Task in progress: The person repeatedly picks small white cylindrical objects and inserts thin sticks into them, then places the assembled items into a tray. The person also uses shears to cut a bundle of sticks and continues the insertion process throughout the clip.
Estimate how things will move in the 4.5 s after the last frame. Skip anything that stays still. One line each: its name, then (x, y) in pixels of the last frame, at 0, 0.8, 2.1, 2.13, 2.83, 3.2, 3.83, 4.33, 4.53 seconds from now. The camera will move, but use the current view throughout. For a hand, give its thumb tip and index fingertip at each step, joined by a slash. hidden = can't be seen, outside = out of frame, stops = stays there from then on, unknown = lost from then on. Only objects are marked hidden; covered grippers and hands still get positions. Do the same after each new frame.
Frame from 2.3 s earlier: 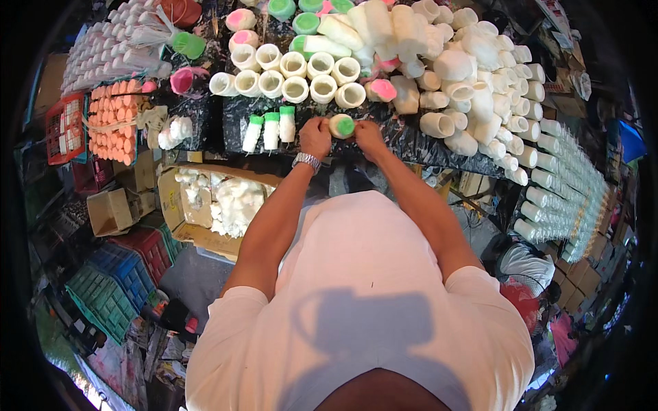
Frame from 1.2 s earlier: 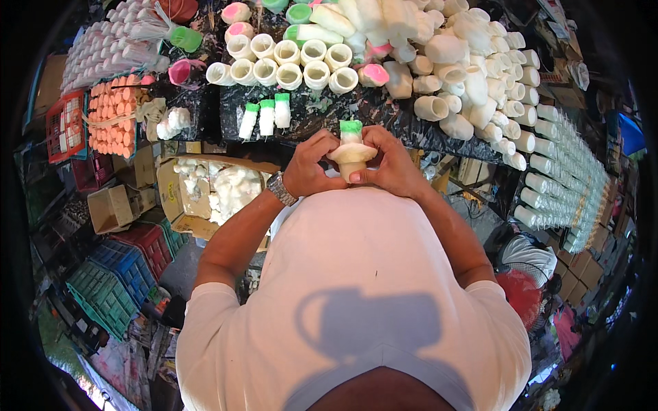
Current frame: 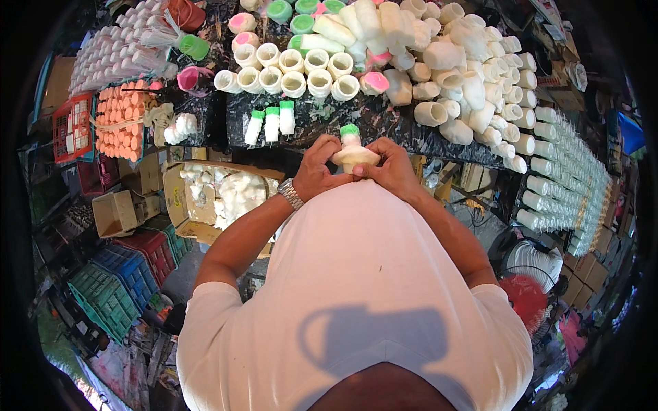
cream rubber candle mold: (355, 158) (345, 143) (343, 149) (346, 153) (349, 121) (348, 129) (354, 133) (356, 125) (356, 126)
green-topped white candle: (350, 136) (334, 123) (326, 121) (319, 121) (314, 114) stops
left hand: (357, 175)/(341, 154) (346, 153)/(338, 145) (330, 111)/(329, 122) (326, 112)/(324, 123) (345, 127)/(341, 119) (336, 130)/(341, 125) (336, 109)/(361, 117) (362, 122)/(359, 116) (356, 121)/(354, 118)
right hand: (353, 170)/(366, 161) (349, 153)/(355, 137) (351, 152)/(346, 139) (353, 154)/(349, 141) (347, 127)/(349, 121) (347, 137)/(345, 130) (361, 126)/(357, 125) (368, 119)/(368, 123) (358, 137)/(365, 121)

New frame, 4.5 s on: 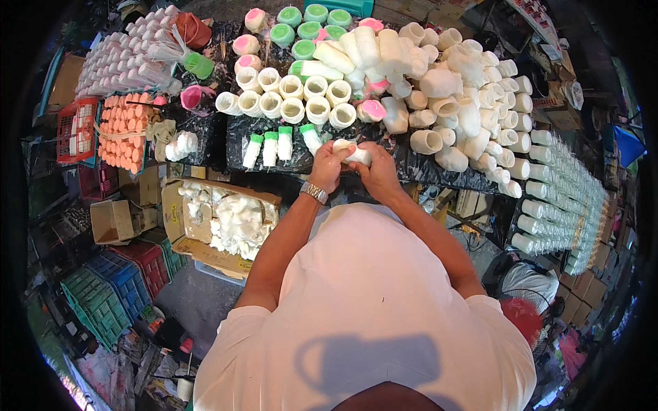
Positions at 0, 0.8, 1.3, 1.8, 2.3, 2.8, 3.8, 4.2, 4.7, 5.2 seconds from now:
cream rubber candle mold: (352, 153) (366, 173) (436, 117) hidden hidden hidden hidden hidden hidden hidden
green-topped white candle: (311, 139) (311, 139) (311, 139) (311, 139) (310, 147) (300, 141) (230, 292) (222, 269) hidden hidden
green-topped white candle: (253, 150) (253, 150) (253, 150) (254, 146) (249, 151) (267, 143) (222, 319) (214, 284) hidden hidden
green-topped white candle: (270, 148) (270, 148) (270, 148) (270, 148) (270, 148) (282, 143) (227, 311) hidden hidden hidden
green-topped white candle: (285, 143) (285, 143) (285, 143) (285, 143) (285, 143) (292, 142) (222, 296) hidden hidden hidden
left hand: (352, 149)/(350, 145) (355, 172)/(354, 170) (314, 168)/(303, 171) (271, 153)/(249, 142) (259, 150)/(257, 146) (282, 137)/(281, 132) (232, 301)/(225, 294) (218, 273)/(217, 264) (222, 244)/(215, 232) (223, 262)/(215, 255)
right hand: (353, 165)/(360, 148) (372, 172)/(373, 167) (421, 125)/(438, 119) (383, 112)/(390, 99) (313, 155)/(316, 134) (293, 148)/(296, 129) (232, 296)/(222, 281) (216, 264)/(219, 262) (220, 234)/(216, 236) (233, 268)/(237, 265)

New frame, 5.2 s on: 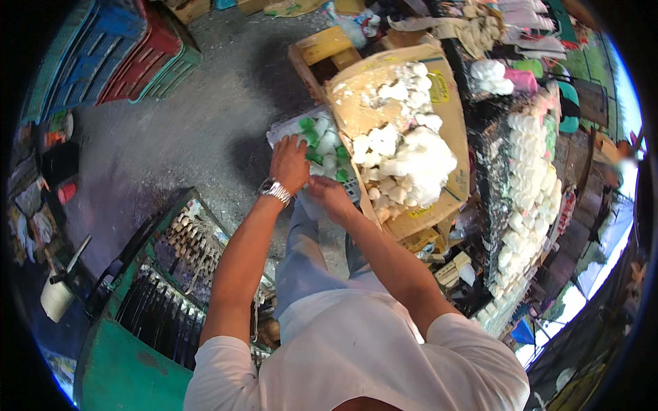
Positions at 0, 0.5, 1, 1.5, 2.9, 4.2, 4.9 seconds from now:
left hand: (308, 162)/(303, 143) (399, 200)/(393, 189) (466, 205)/(459, 195) (475, 178)/(472, 165) (525, 224)/(528, 218) (502, 183)/(500, 166) (515, 179)/(511, 164)
right hand: (311, 181)/(307, 178) (409, 199)/(389, 190) (496, 202)/(499, 202) (485, 207)/(494, 200) (544, 194)/(548, 194) (536, 181)/(538, 181) (531, 181)/(536, 172)

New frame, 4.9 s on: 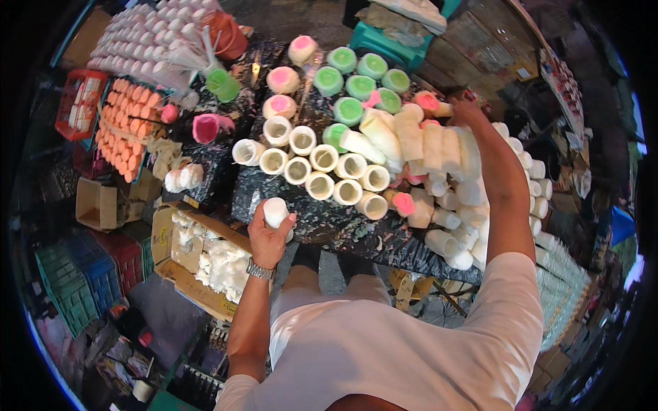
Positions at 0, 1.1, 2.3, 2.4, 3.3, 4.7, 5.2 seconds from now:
white cylindrical mold: (276, 213) (317, 240) (286, 216) stops
greenish-white cylindrical mold: (443, 109) (452, 109) (301, 210) (300, 210) (296, 216) stops
left hand: (293, 216)/(279, 203) (326, 244)/(315, 227) (296, 214)/(283, 204) (285, 215)/(277, 209) (155, 121)/(158, 125) (161, 126)/(165, 135) (146, 130)/(149, 134)
right hand: (453, 120)/(453, 101) (462, 115)/(463, 102) (319, 226)/(323, 199) (323, 228)/(327, 200) (324, 270)/(330, 255) (174, 192)/(176, 179) (163, 157)/(160, 134)

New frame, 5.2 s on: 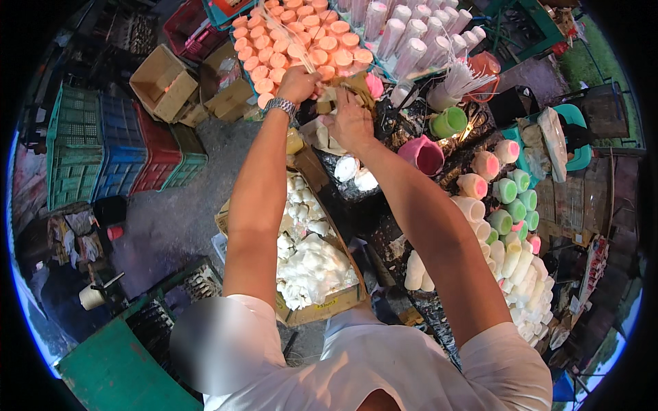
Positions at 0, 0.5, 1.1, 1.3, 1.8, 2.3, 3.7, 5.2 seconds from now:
bundle of thin wick sticks: (291, 43) (288, 57) (266, 61) (273, 66) (261, 78) (288, 73) (511, 402) outside
left hand: (321, 72)/(318, 79) (309, 70)/(309, 78) (277, 54)/(276, 63) (284, 65)/(280, 75) (264, 63)/(267, 65) (281, 55)/(289, 62) (470, 320)/(481, 302) (472, 349)/(486, 336)
right hand: (324, 120)/(336, 93) (326, 107)/(336, 100) (344, 116)/(347, 106) (313, 96)/(321, 83) (323, 58)/(325, 59) (343, 50)/(323, 64) (489, 313)/(516, 289) (554, 404)/(552, 399)

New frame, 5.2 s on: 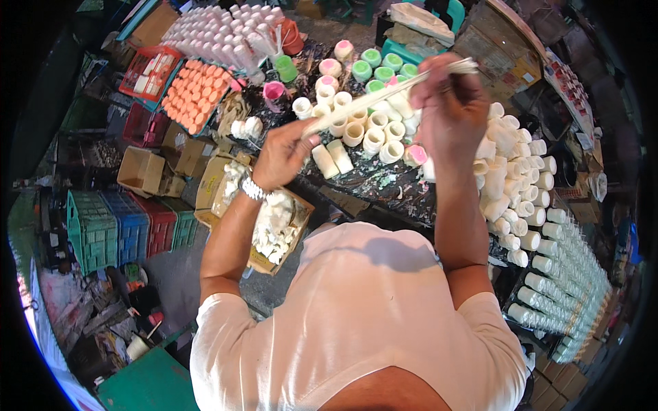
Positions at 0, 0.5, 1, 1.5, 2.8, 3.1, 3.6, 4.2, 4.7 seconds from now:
bundle of thin wick sticks: (344, 111) (317, 147) (327, 188) (305, 176) (319, 173) stops
metal shears: hidden hidden hidden (304, 63) hidden (313, 43) (350, 179) (335, 143) (336, 138)
left hand: (316, 137)/(319, 121) (248, 197)/(243, 188) (325, 204)/(330, 199) (303, 199)/(309, 203) (312, 185)/(319, 189) (316, 187)/(320, 187) (311, 186)/(315, 189) stops
right hand: (441, 68)/(428, 69) (523, 78)/(514, 75) (327, 155)/(327, 158) (334, 179)/(323, 148) (319, 63)/(324, 62) (331, 49)/(339, 51) (367, 185)/(374, 190) (328, 154)/(331, 152) (332, 146)/(337, 146)

